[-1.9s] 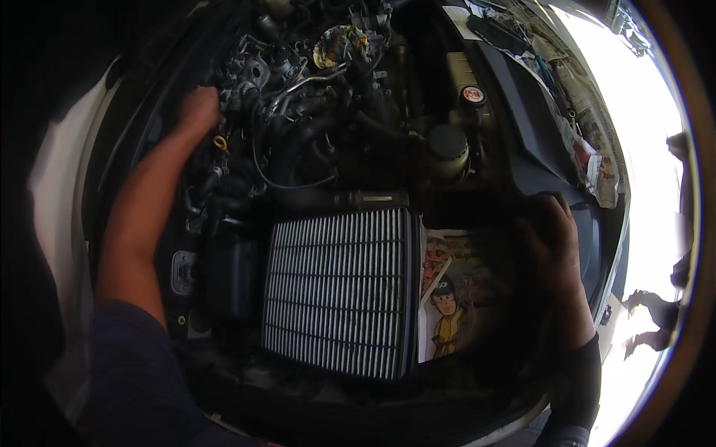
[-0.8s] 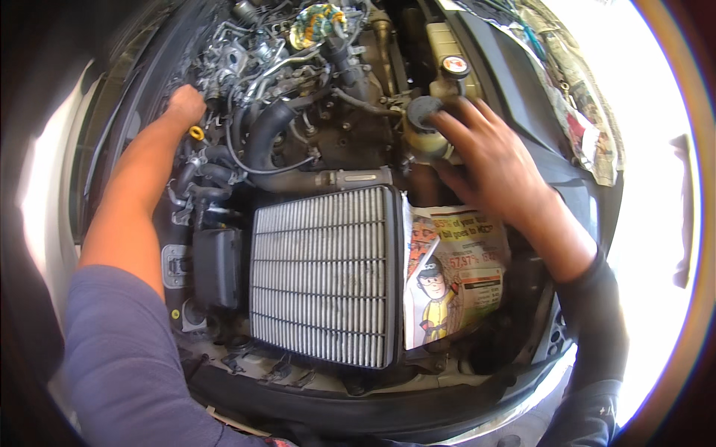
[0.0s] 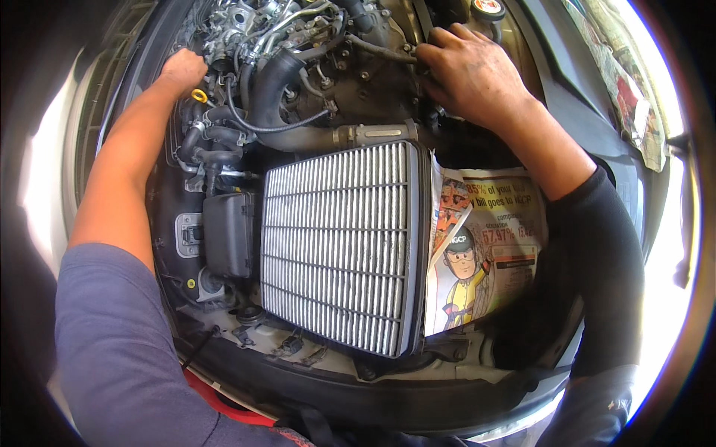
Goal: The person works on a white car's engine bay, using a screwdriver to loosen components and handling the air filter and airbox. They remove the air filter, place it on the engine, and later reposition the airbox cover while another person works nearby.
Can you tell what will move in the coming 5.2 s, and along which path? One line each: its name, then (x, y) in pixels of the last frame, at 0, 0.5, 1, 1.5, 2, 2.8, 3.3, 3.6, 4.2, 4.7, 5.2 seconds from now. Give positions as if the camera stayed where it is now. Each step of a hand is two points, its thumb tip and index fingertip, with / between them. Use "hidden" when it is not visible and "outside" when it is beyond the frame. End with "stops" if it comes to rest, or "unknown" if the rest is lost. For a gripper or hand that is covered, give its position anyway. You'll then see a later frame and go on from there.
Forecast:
chrome ratchet wrench: hidden hidden hidden (195, 84) (197, 88) (201, 84) (197, 77) (194, 80) (189, 85) (211, 71) (181, 64)
left hand: (187, 80)/(189, 75) (182, 87)/(184, 77) (202, 85)/(197, 82) (207, 96)/(208, 91) (220, 96)/(217, 93) (225, 99)/(223, 101) (228, 92)/(229, 87) (231, 90)/(228, 87) (223, 91)/(218, 92) (211, 74)/(214, 66) (192, 50)/(190, 49)
right hand: (435, 79)/(432, 56) (428, 83)/(438, 65) (436, 81)/(436, 62) (435, 80)/(437, 62) (435, 78)/(440, 64) (433, 76)/(441, 61) (452, 71)/(449, 58) (455, 66)/(452, 53) (446, 76)/(447, 58) (435, 79)/(435, 61) (430, 80)/(434, 63)

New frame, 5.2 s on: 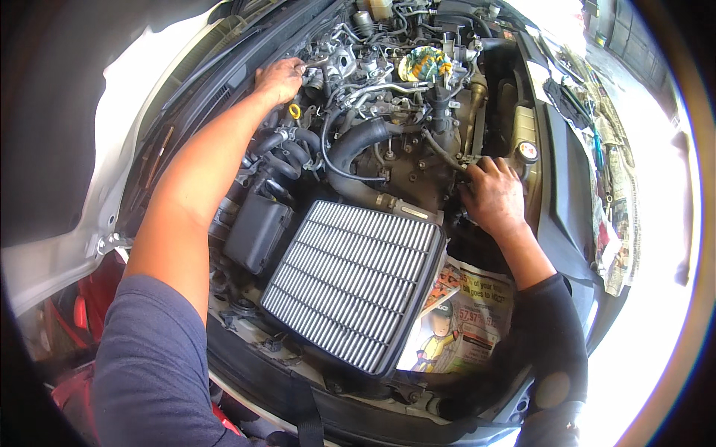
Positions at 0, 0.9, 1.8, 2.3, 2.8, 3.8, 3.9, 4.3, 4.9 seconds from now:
chrome ratchet wrench: (288, 73) (383, 333) outside (638, 269) (620, 243) hidden hidden hidden hidden
metal socket with extension bar: hidden (443, 268) (623, 349) (642, 295) (590, 272) (573, 257) (576, 267) (540, 327) (570, 303)
black steel wheel rim: hidden hidden hidden (565, 220) (565, 220) (563, 229) (566, 238) (560, 288) (548, 310)
left hand: (303, 68)/(299, 64) (350, 290)/(368, 255) outside/(555, 432) (631, 254)/(612, 228) (623, 250)/(607, 227) (611, 221)/(593, 216) (611, 222)/(594, 216) unknown
right hand: (467, 188)/(475, 177) (413, 308)/(444, 280) (614, 354)/(629, 345) (642, 289)/(634, 296) (587, 268)/(584, 276) (568, 255)/(570, 260) (571, 266)/(573, 271) (536, 320)/(533, 329) (520, 357)/(517, 366)

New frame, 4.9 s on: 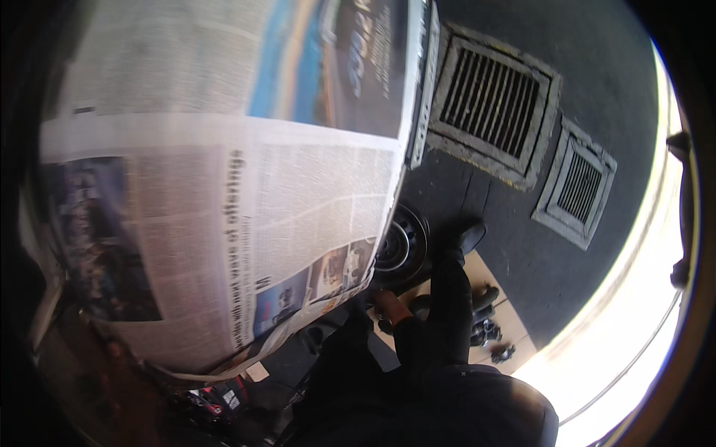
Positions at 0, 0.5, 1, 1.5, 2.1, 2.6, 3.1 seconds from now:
chrome ratchet wrench: hidden (121, 311) (91, 219) (66, 267) hidden hidden hidden
metal socket with extension bar: (468, 228) (499, 209) hidden hidden (62, 148) hidden hidden
left hand: (122, 351)/(84, 318) (139, 327)/(108, 295) (111, 215)/(101, 178) (73, 232)/(69, 226) (93, 242)/(94, 245) (80, 258)/(85, 256) (86, 275)/(85, 274)
right hand: (369, 291)/(369, 300) (478, 195)/(486, 208) unknown

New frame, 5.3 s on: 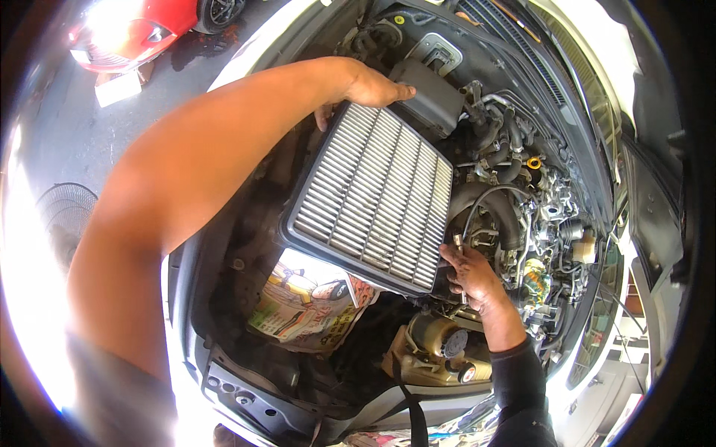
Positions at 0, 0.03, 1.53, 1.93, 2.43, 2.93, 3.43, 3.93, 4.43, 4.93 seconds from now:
pleated rectangular air filter: (375, 196) (375, 192) (585, 121) (595, 106) (597, 82) (607, 113) hidden hidden hidden hidden
metal socket with extension bar: (461, 266) (462, 262) hidden (573, 134) (578, 109) (590, 132) (542, 151) hidden hidden hidden
left hand: (416, 90)/(385, 94) (417, 88)/(386, 93) (419, 45)/(378, 29) (423, 55)/(388, 42) (416, 65)/(390, 46) (402, 74)/(388, 50) (384, 74)/(374, 47) (384, 83)/(378, 59) (391, 86)/(387, 62) (398, 94)/(395, 71)
right hand: (443, 246)/(441, 252) (443, 246)/(442, 251) (585, 170)/(577, 167) (595, 120)/(588, 127) (585, 85)/(583, 84) (589, 114)/(582, 114) (533, 155)/(535, 145) (525, 159)/(525, 147) (519, 161)/(525, 160) (522, 163)/(531, 154)

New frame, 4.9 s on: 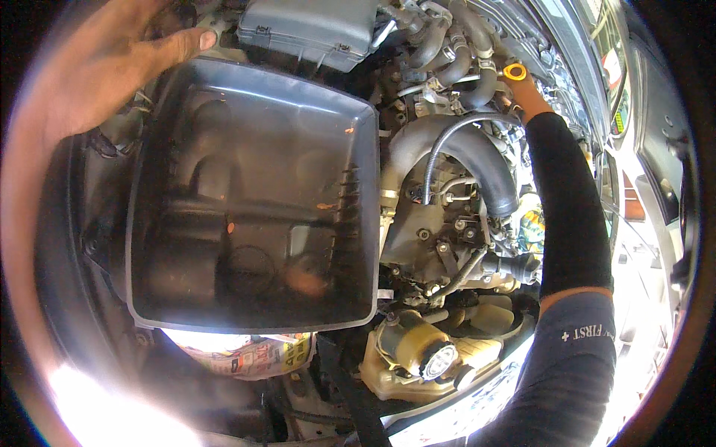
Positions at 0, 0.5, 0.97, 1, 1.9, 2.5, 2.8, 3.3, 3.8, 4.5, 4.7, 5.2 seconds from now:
left hand: (219, 28)/outside (219, 44)/(222, 14) (209, 48)/(212, 13) (209, 49)/(213, 13) (199, 51)/(195, 12) (200, 59)/(199, 21) (200, 58)/(197, 16) (205, 52)/(191, 10) (199, 67)/(197, 20) (199, 70)/(185, 19) (206, 77)/(174, 22) (226, 81)/(177, 31)
right hand: (492, 78)/(501, 65) (490, 81)/(501, 69) (491, 76)/(503, 66) (492, 74)/(501, 66) (486, 72)/(501, 67) (491, 85)/(499, 69) (493, 88)/(492, 72) (495, 88)/(497, 77) (485, 81)/(497, 66) (498, 74)/(504, 68) (501, 67)/(506, 66) (504, 69)/(510, 64)

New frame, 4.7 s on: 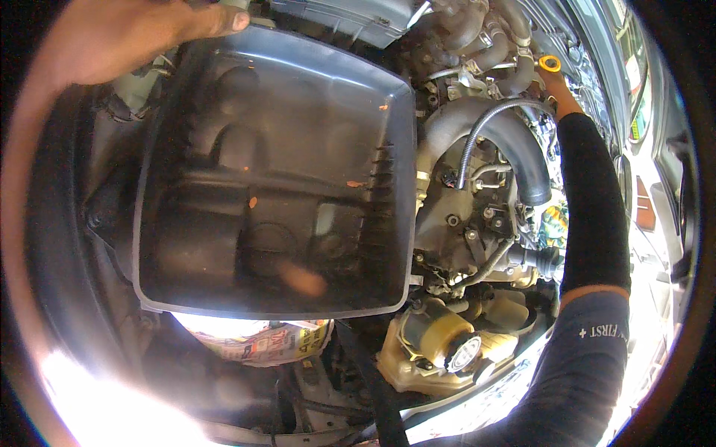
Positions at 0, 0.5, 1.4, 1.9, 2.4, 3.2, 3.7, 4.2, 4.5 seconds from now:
left hand: (243, 31)/outside (270, 31)/outside (280, 69)/outside (254, 33)/outside (217, 30)/outside (215, 45)/(214, 8) (223, 42)/(212, 17) (227, 54)/(215, 32) (223, 55)/(216, 28)
right hand: (528, 60)/(532, 60) (530, 63)/(536, 59) (526, 62)/(537, 53) (527, 63)/(535, 58) (524, 66)/(532, 62) (515, 62)/(527, 58) (515, 64)/(522, 58) (518, 66)/(519, 58) (512, 74)/(529, 62)

